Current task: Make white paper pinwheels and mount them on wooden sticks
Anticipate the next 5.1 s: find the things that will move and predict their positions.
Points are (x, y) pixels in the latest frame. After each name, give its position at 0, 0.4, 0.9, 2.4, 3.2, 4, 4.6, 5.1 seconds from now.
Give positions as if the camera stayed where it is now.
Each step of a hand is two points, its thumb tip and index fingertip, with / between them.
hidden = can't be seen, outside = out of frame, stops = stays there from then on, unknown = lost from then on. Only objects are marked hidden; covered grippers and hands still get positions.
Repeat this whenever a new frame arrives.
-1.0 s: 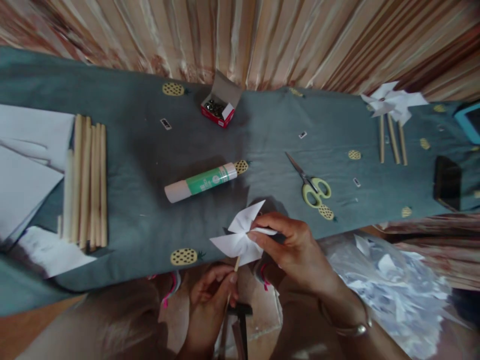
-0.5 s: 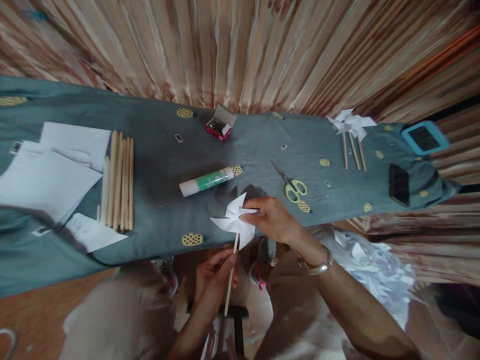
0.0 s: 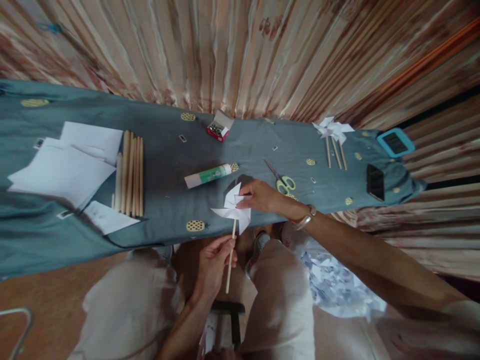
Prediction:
white paper pinwheel on a wooden stick: (235, 213) (236, 212) (235, 211) (266, 183) (268, 171) (264, 168) (260, 163) (259, 164)
left hand: (238, 240)/(236, 238) (237, 241)/(237, 238) (238, 240)/(237, 239) (260, 215)/(253, 212) (262, 198)/(255, 196) (260, 196)/(253, 195) (259, 193)/(251, 191) (258, 193)/(251, 191)
right hand: (238, 207)/(236, 207) (236, 207)/(239, 207) (237, 207)/(242, 207) (298, 169)/(284, 166) (279, 175)/(278, 166) (278, 172)/(274, 167) (274, 175)/(270, 182) (283, 173)/(279, 187)

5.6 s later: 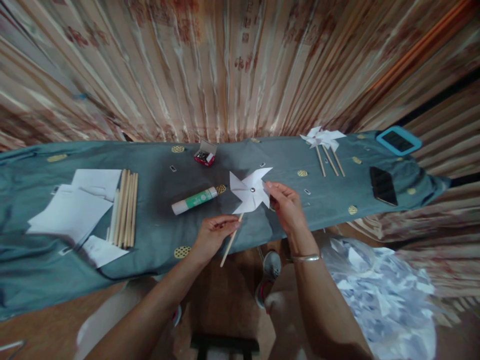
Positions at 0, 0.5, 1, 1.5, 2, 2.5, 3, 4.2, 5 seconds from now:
white paper pinwheel on a wooden stick: (250, 195) (249, 194) (246, 191) (244, 189) (247, 191) (249, 193) (248, 192) (238, 184) (246, 190)
left hand: (244, 224)/(241, 222) (243, 222)/(240, 221) (243, 221)/(239, 217) (243, 221)/(240, 216) (244, 224)/(240, 220) (245, 225)/(241, 221) (244, 224)/(241, 220) (238, 216)/(234, 212) (242, 223)/(239, 218)
right hand: (265, 184)/(263, 187) (263, 188)/(264, 190) (259, 191)/(260, 198) (251, 196)/(252, 200) (266, 185)/(260, 190) (265, 187)/(262, 193) (263, 188)/(260, 193) (254, 198)/(251, 209) (262, 190)/(262, 192)

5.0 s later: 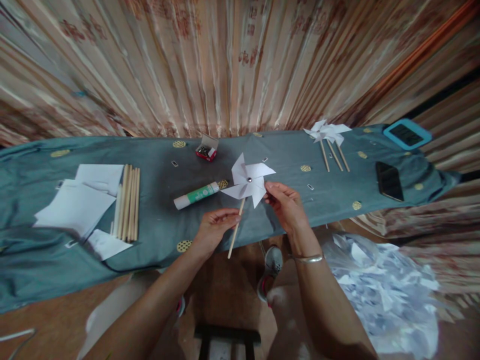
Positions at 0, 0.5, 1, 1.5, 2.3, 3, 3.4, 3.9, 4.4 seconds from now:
right hand: (265, 185)/(265, 187) (260, 188)/(260, 191) (253, 194)/(253, 197) (283, 180)/(279, 191) (269, 185)/(267, 189) (250, 195)/(250, 200) (243, 199)/(246, 210) (288, 181)/(284, 185) (270, 182)/(268, 189)

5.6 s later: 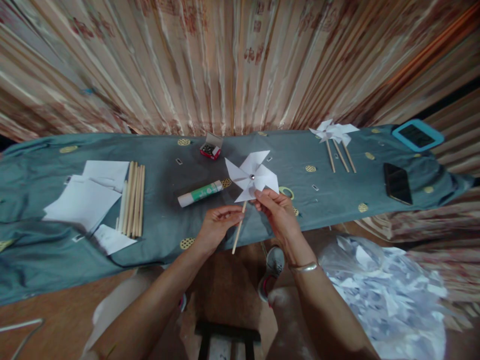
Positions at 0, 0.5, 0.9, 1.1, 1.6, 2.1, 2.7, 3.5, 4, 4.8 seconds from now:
white paper pinwheel on a wooden stick: (251, 182) (252, 183) (256, 186) (254, 185) (249, 183) (248, 182) (243, 179) (210, 165) (234, 167) (323, 132)
left hand: (249, 215)/(245, 212) (249, 216)/(244, 213) (251, 220)/(246, 215) (250, 218)/(246, 214) (248, 214)/(244, 211) (248, 215)/(243, 210) (245, 212)/(244, 207) (231, 200)/(229, 196) (229, 206)/(230, 198) (239, 225)/(239, 220)
right hand: (253, 193)/(256, 201) (275, 183)/(269, 190) (277, 182)/(275, 189) (273, 184)/(273, 191) (263, 189)/(263, 195) (255, 192)/(256, 198) (245, 201)/(246, 214) (226, 224)/(229, 232) (242, 224)/(245, 232) (323, 164)/(328, 167)

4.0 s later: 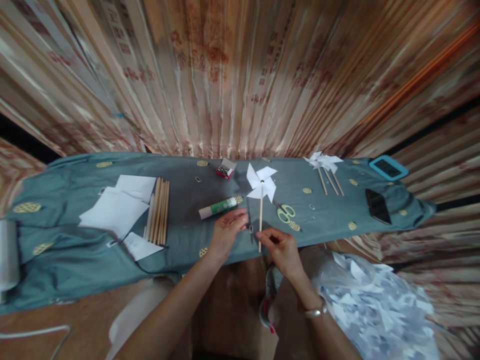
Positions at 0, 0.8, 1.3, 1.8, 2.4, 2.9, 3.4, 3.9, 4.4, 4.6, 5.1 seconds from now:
white paper pinwheel on a wooden stick: (262, 187) (317, 163) (314, 164) stops
small white paper square: (125, 211) (125, 211) (125, 211) (125, 211) (125, 211) (125, 211) (122, 206) (115, 208) (123, 212) (123, 211) (139, 204)
left hand: (250, 217)/(247, 211) (257, 234)/(255, 231) (256, 240)/(253, 236) (254, 247)/(251, 242) (273, 296)/(284, 298) (158, 273)/(167, 269) (137, 219)/(136, 214) (123, 215)/(128, 215) (125, 212)/(124, 217) (121, 213)/(122, 219) (141, 208)/(139, 204)
right hand: (257, 234)/(258, 243) (318, 187)/(322, 190) (316, 182)/(322, 183) (301, 187)/(303, 189) (247, 209)/(250, 197) stops

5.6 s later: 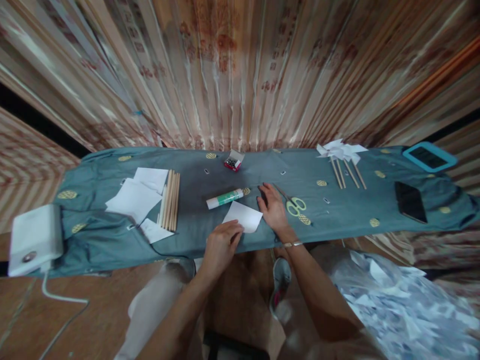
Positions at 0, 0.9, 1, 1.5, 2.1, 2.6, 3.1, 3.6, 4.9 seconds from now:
small white paper square: (243, 217) (254, 219) (254, 220) (253, 218) (248, 218) (248, 218) (248, 218) (251, 216) (266, 204)
left hand: (239, 231)/(245, 231) (244, 238)/(244, 216) (240, 236)/(246, 222) (245, 232)/(249, 231) (237, 230)/(240, 221) (253, 247)/(258, 233) (253, 247)/(258, 232) (252, 248)/(257, 232) (244, 243)/(251, 225)
right hand: (261, 197)/(260, 187) (264, 213)/(269, 219) (266, 214)/(271, 221) (266, 227)/(263, 225) (256, 213)/(254, 215) (255, 212)/(255, 214) (255, 212)/(255, 214) (257, 219)/(261, 204) (271, 216)/(270, 216)

